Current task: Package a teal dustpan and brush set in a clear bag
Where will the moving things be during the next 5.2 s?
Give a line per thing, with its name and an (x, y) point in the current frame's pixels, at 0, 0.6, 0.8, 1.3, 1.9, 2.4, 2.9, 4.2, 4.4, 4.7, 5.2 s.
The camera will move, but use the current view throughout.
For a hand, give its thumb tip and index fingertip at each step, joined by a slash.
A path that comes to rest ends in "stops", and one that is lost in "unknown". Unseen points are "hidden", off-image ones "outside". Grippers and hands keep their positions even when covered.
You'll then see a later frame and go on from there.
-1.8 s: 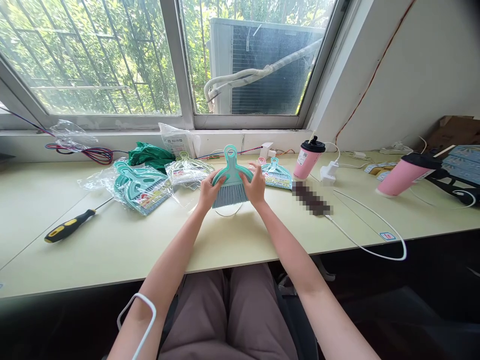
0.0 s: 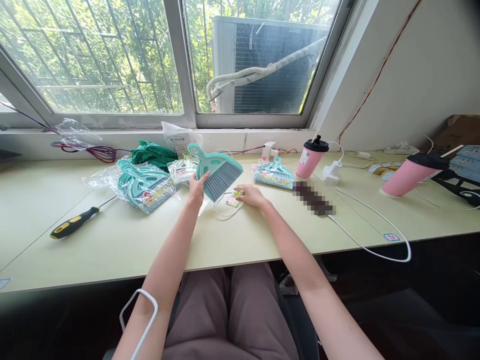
teal dustpan: (215, 173) (212, 172) (214, 173) (215, 173) (224, 174) (221, 173) (223, 173) (227, 174) stops
teal hand brush: (214, 170) (210, 170) (213, 170) (214, 170) (221, 170) (219, 169) (221, 169) (225, 170) stops
colorful label card: (235, 197) (245, 176) (245, 174) (244, 171) (232, 182) (230, 179) (230, 183) (236, 183) stops
left hand: (211, 172)/(205, 169) (207, 171)/(202, 170) (209, 171)/(204, 171) (213, 173)/(206, 171) (226, 177)/(217, 169) (218, 172)/(212, 171) (219, 173)/(216, 172) (226, 188)/(219, 168) (225, 188)/(219, 168) (224, 186)/(220, 169) (229, 184)/(220, 168)
right hand: (236, 197)/(233, 190) (245, 175)/(244, 170) (245, 173)/(241, 167) (240, 171)/(270, 150) (229, 179)/(252, 158) (241, 173)/(256, 155) (231, 183)/(239, 161) (238, 180)/(246, 160) stops

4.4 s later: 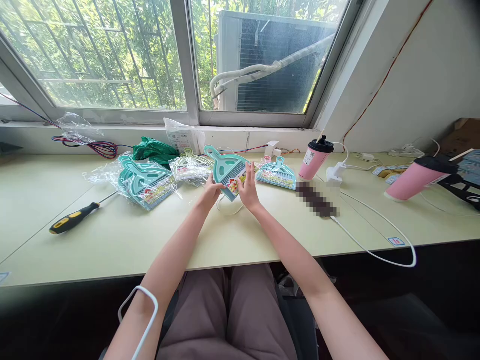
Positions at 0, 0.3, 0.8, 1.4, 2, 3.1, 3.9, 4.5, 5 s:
teal dustpan: (229, 172) (230, 172) (230, 172) (230, 172) (231, 173) (233, 169) (235, 170) (246, 166) (239, 173)
teal hand brush: (227, 168) (228, 168) (228, 168) (228, 168) (229, 169) (231, 165) (233, 166) (245, 162) (236, 169)
colorful label card: (238, 182) (238, 182) (238, 183) (238, 182) (239, 180) (240, 175) (242, 176) (251, 172) (245, 177)
left hand: (227, 187)/(221, 166) (226, 184)/(222, 167) (231, 183)/(223, 166) (231, 186)/(221, 167) (229, 182)/(222, 167) (225, 183)/(225, 166) (231, 189)/(228, 169) (223, 188)/(223, 175) (207, 192)/(203, 171)
right hand: (240, 179)/(248, 159) (239, 179)/(247, 160) (239, 180)/(247, 160) (239, 180)/(244, 163) (241, 177)/(242, 174) (245, 176)/(244, 170) (244, 175)/(247, 173) (254, 174)/(256, 169) (249, 177)/(250, 171)

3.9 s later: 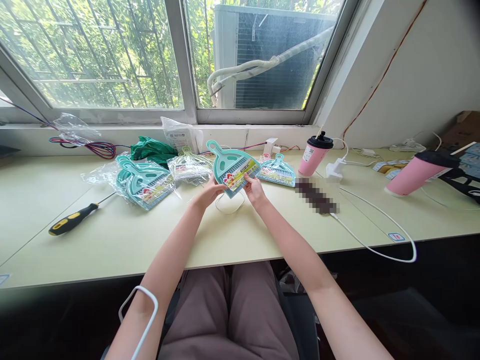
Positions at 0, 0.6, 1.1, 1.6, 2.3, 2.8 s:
teal dustpan: (233, 168) (244, 164) (237, 171) (227, 179) stops
teal hand brush: (231, 164) (243, 160) (235, 167) (224, 177) stops
colorful label card: (240, 174) (250, 170) (244, 175) (236, 182) (233, 183) (231, 182)
clear plastic bag: hidden (188, 168) (190, 169) (185, 167) (186, 162) (201, 151)
left hand: (230, 187)/(226, 167) (221, 186)/(221, 173) (205, 191)/(202, 170) (186, 172)/(187, 166) (194, 171)/(195, 167) (216, 171)/(212, 156)
right hand: (243, 173)/(245, 171) (253, 172)/(255, 166) (247, 175)/(249, 169) (239, 179)/(239, 174) (235, 179)/(236, 176) (231, 178)/(233, 177)

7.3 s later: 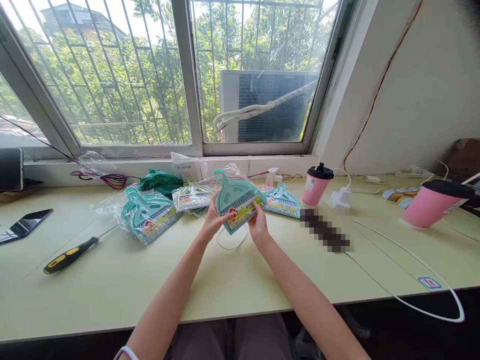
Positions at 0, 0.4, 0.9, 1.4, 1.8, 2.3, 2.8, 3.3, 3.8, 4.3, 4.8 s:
teal dustpan: (237, 201) (248, 198) (256, 193) (256, 192) (257, 191) (247, 191) (245, 193) (240, 200) (233, 209) stops
teal hand brush: (235, 196) (246, 192) (254, 188) (254, 187) (255, 186) (244, 187) (242, 190) (237, 195) (230, 205) stops
colorful label card: (245, 211) (253, 205) (260, 201) (260, 200) (263, 200) (254, 205) (257, 209) (253, 206) (243, 217) (249, 211) (246, 212)
clear plastic bag: (233, 191) (247, 188) (252, 187) (252, 187) (254, 186) (244, 183) (241, 184) (236, 189) (224, 199) (229, 195) (226, 198)
left hand: (237, 213)/(222, 188) (245, 218)/(235, 195) (236, 207)/(240, 213) (239, 217)/(236, 223) (240, 221)/(236, 228) (240, 211)/(245, 203) (241, 219)/(251, 212) (242, 219)/(256, 206) (236, 214)/(242, 205) (241, 217)/(247, 201) (242, 216)/(247, 201)
right hand: (253, 204)/(252, 201) (263, 198)/(263, 199) (272, 196)/(270, 194) (273, 195)/(270, 193) (274, 194)/(271, 191) (263, 194)/(261, 191) (263, 194)/(257, 195) (258, 197)/(256, 197) (244, 203)/(244, 205) stops

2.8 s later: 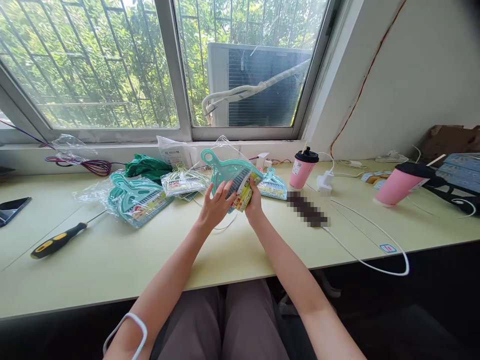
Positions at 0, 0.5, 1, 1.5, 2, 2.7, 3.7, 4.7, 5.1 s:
teal dustpan: (233, 177) (228, 183) (222, 192) (224, 189) (222, 190) (222, 189) (236, 183) (231, 182) (235, 182)
teal hand brush: (230, 174) (225, 179) (218, 189) (220, 186) (219, 187) (219, 186) (233, 180) (228, 179) (232, 179)
colorful label card: (245, 192) (241, 189) (231, 200) (237, 193) (234, 194) (234, 194) (242, 192) (239, 191) (243, 191)
clear plastic bag: (229, 168) (224, 173) (213, 183) (217, 179) (214, 182) (215, 179) (229, 173) (225, 173) (229, 174)
left hand: (229, 201)/(239, 195) (230, 201)/(243, 189) (224, 196)/(230, 188) (230, 199)/(235, 185) (230, 199)/(235, 184) (227, 197)/(232, 187) (224, 195)/(223, 199) (222, 193)/(219, 197) (229, 199)/(228, 199)
right hand: (250, 177)/(245, 179) (245, 180)/(243, 180) (232, 186)/(232, 189) (237, 185)/(236, 188) (234, 186)/(233, 190) (233, 186)/(233, 192) (249, 180)/(247, 188) (244, 182)/(243, 191) (249, 181)/(247, 191)

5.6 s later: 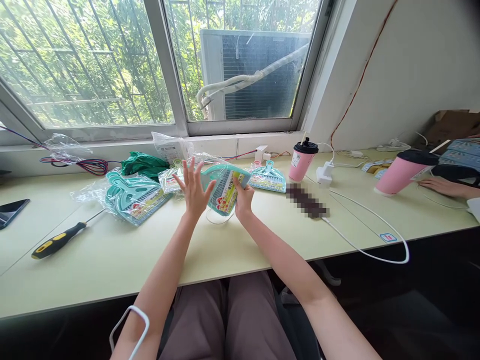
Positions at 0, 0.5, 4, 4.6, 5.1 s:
teal dustpan: (223, 187) (220, 190) (220, 185) (234, 177) (227, 176)
teal hand brush: (219, 184) (217, 187) (216, 181) (230, 174) (223, 173)
colorful label card: (229, 193) (226, 197) (233, 192) (242, 188) (236, 183)
clear plastic bag: (214, 179) (210, 180) (215, 174) (229, 169) (221, 169)
left hand: (216, 179)/(205, 165) (216, 183)/(214, 185) (204, 179)/(222, 178) (235, 193)/(220, 182) (225, 190)/(213, 183)
right hand: (234, 178)/(234, 182) (227, 183)/(228, 187) (234, 177)/(235, 179) (251, 175)/(250, 177) (238, 180)/(239, 173)

